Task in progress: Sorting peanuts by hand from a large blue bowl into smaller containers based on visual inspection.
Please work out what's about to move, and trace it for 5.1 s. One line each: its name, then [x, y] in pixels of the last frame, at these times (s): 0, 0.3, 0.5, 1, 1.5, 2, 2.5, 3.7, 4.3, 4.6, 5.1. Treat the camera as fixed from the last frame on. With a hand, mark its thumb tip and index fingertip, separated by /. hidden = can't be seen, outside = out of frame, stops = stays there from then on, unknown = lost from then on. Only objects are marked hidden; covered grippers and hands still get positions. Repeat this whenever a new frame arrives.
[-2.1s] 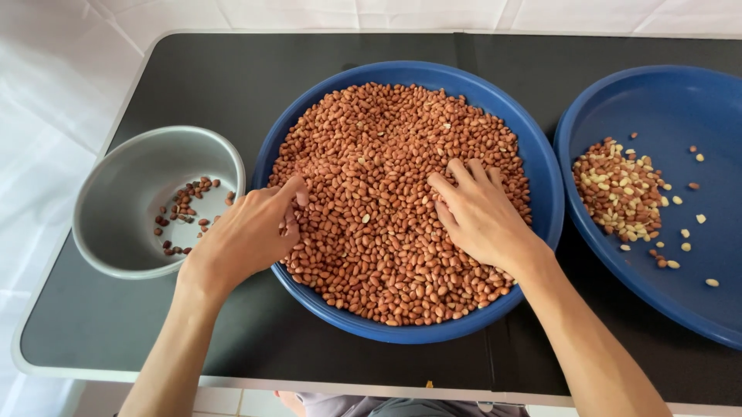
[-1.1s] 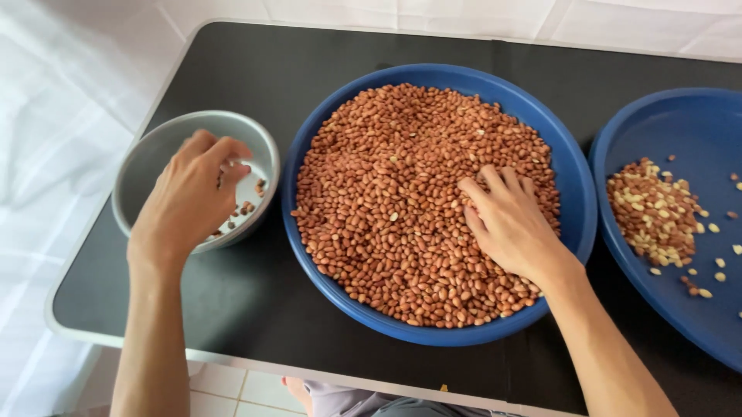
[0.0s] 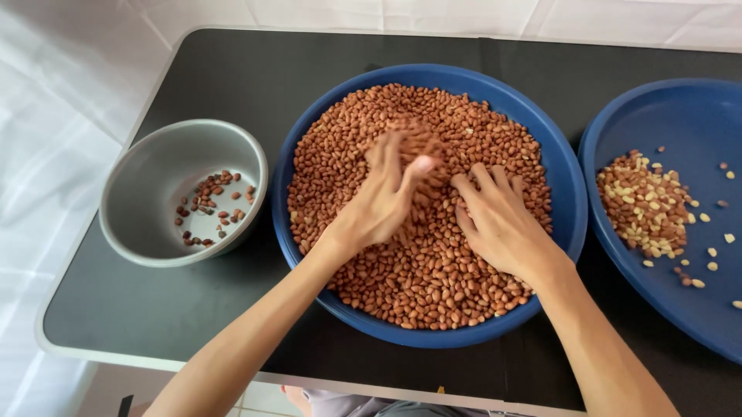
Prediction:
left hand: [435, 157]/[405, 124] [449, 154]/[463, 152] [431, 147]/[454, 141] [376, 179]/[417, 181] [423, 209]/[435, 198] [416, 208]/[438, 194] [431, 256]/[444, 250] [414, 247]/[420, 239] [379, 200]/[390, 183] [381, 193]/[384, 185] [371, 189]/[375, 191]
right hand: [460, 207]/[457, 187] [477, 208]/[470, 181] [497, 202]/[474, 181] [490, 206]/[445, 183] [464, 202]/[434, 192] [467, 199]/[444, 196] [503, 194]/[451, 167] [510, 192]/[483, 188] [494, 201]/[475, 202] [470, 203]/[456, 214] [461, 206]/[446, 216]

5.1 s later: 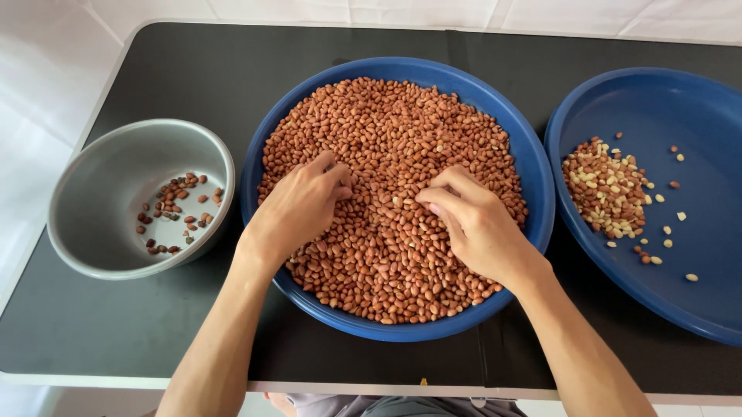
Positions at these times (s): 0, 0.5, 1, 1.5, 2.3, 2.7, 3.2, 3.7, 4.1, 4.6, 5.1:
peanut with split skin: [397, 200] [397, 200] hidden hidden hidden [415, 229] [413, 232] [423, 214] hidden hidden hidden
left hand: [342, 188]/[346, 189] [382, 196]/[390, 195] [392, 210]/[396, 207] [383, 198]/[391, 199] [398, 210]/[425, 214] [428, 238]/[434, 217] [427, 247]/[428, 211] [416, 224]/[424, 201] [416, 219]/[425, 195] [425, 221]/[428, 205] [410, 221]/[408, 221]
right hand: [431, 199]/[417, 210] [416, 242]/[411, 246] [418, 243]/[426, 248] [437, 215]/[438, 225] [429, 209]/[421, 205] [421, 216]/[417, 211] [420, 224]/[425, 223] [429, 204]/[427, 201] [465, 180]/[446, 181] [571, 143]/[571, 134] [464, 174]/[448, 144]

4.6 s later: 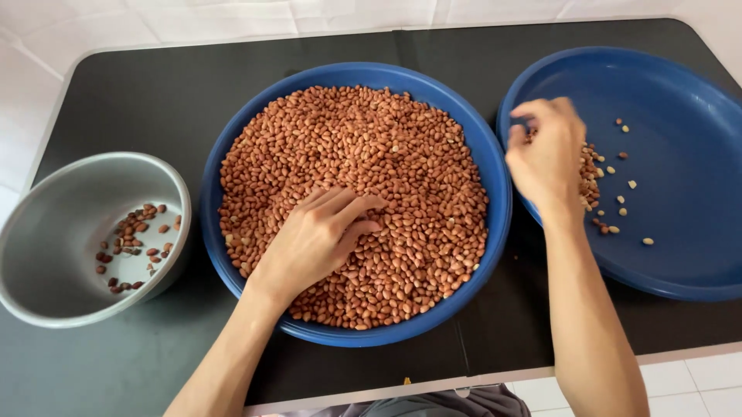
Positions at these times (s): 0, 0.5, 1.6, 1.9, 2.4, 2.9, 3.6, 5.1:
left hand: [382, 223]/[384, 207] [369, 225]/[368, 225] [358, 224]/[366, 198] [339, 212]/[342, 198] [144, 190]/[141, 188] [222, 237]/[230, 233] [232, 237]/[228, 249] [377, 242]/[365, 227]
right hand: [518, 128]/[516, 119] [418, 172]/[400, 144] [413, 176]/[426, 177] [413, 172]/[421, 170] [417, 165]/[413, 171] [417, 167]/[412, 173] [416, 170]/[413, 176] [377, 224]/[363, 216]

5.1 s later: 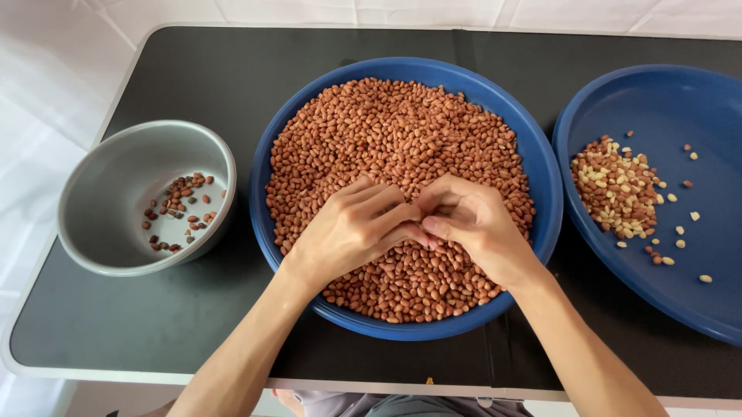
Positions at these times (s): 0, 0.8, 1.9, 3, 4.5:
left hand: [424, 238]/[414, 222] [433, 252]/[415, 222] [408, 225]/[424, 207] [372, 178]/[373, 174] [323, 145]/[299, 122]
right hand: [425, 221]/[411, 211] [436, 207]/[421, 193] [492, 171]/[485, 160] [424, 235]/[413, 213] [325, 92]/[325, 91]

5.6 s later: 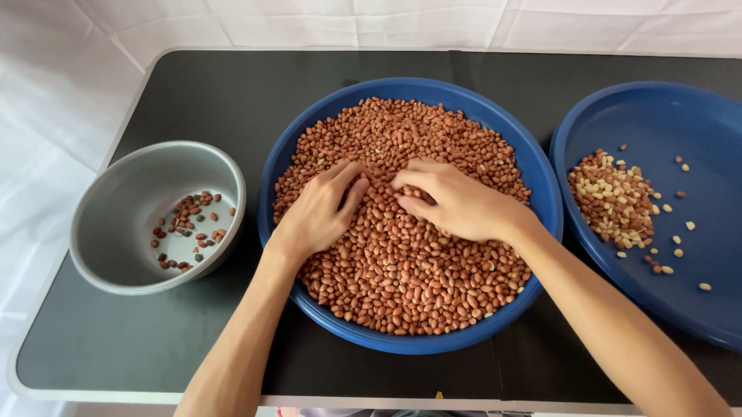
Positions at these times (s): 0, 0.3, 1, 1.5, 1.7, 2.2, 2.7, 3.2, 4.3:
pale peanut: hidden hidden [448, 212] [448, 219] [439, 226] hidden hidden hidden hidden
left hand: [364, 174]/[372, 179] [374, 183]/[381, 187] [396, 209]/[404, 206] [393, 221]/[401, 216] [406, 223]/[419, 213] [418, 245]/[420, 230] [412, 240]/[416, 228] [404, 217]/[416, 217] [412, 219]/[409, 221]
right hand: [401, 199]/[391, 187] [438, 209]/[422, 208] [452, 211]/[433, 223] [452, 216]/[434, 230] [441, 223]/[425, 237] [441, 226]/[424, 234] [438, 231]/[425, 232] [444, 216]/[433, 227] [466, 199]/[432, 200]

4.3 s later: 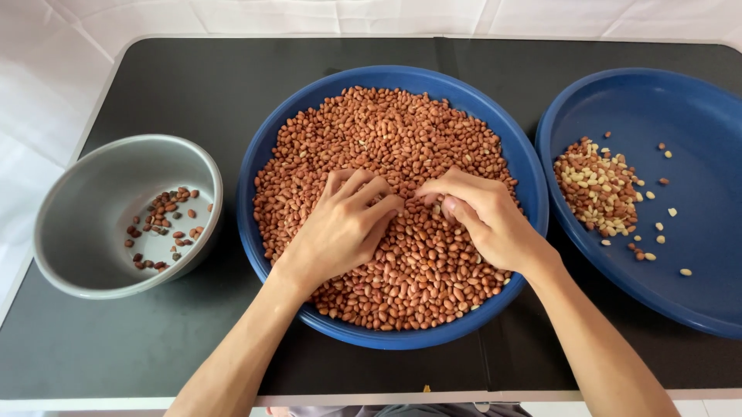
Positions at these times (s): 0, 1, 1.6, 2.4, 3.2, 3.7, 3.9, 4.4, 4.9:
left hand: [396, 213]/[393, 215] [402, 215]/[396, 214] [396, 215]/[401, 218] [429, 264]/[425, 267] [409, 261]/[418, 260] [430, 279]/[429, 275] [433, 278]/[425, 277] [437, 250]/[444, 243] [425, 232]/[438, 218]
right hand: [450, 191]/[416, 193] [457, 188]/[429, 191] [447, 190]/[440, 198] [456, 198]/[451, 208] [484, 254]/[487, 268] [485, 242]/[456, 234] [484, 229]/[450, 213] [442, 239]/[432, 234] [426, 237]/[418, 223]

